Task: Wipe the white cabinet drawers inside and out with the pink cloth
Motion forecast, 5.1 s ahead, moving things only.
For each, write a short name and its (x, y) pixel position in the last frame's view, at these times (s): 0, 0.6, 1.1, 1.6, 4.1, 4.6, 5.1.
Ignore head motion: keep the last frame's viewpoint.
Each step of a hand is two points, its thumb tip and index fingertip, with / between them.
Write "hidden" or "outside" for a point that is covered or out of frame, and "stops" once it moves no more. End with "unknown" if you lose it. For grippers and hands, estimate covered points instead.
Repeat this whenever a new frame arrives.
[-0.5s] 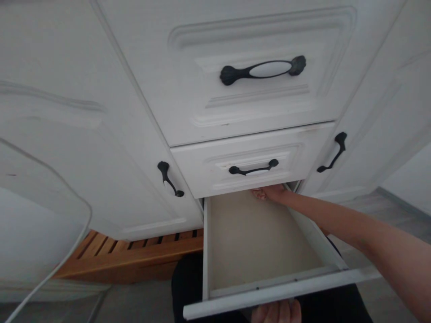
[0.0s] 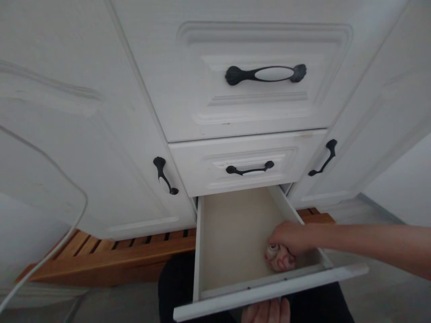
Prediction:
pink cloth: (279, 257) (271, 222) (264, 256) (208, 266) (311, 239) (279, 198) (180, 215)
white drawer with black handle: hidden (271, 288) (270, 287) (263, 287) (244, 205) stops
right hand: (285, 254)/(278, 248) (273, 229)/(272, 224) (267, 270)/(263, 264) (200, 286)/(204, 271) (317, 245)/(308, 233) (283, 198)/(280, 189) (184, 216)/(174, 210)

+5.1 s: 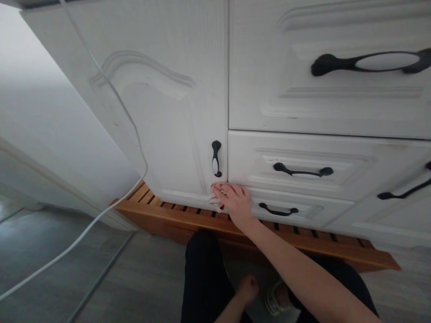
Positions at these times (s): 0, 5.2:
pink cloth: (220, 196) (317, 228)
right hand: (222, 198)/(216, 190) (321, 227)/(322, 229)

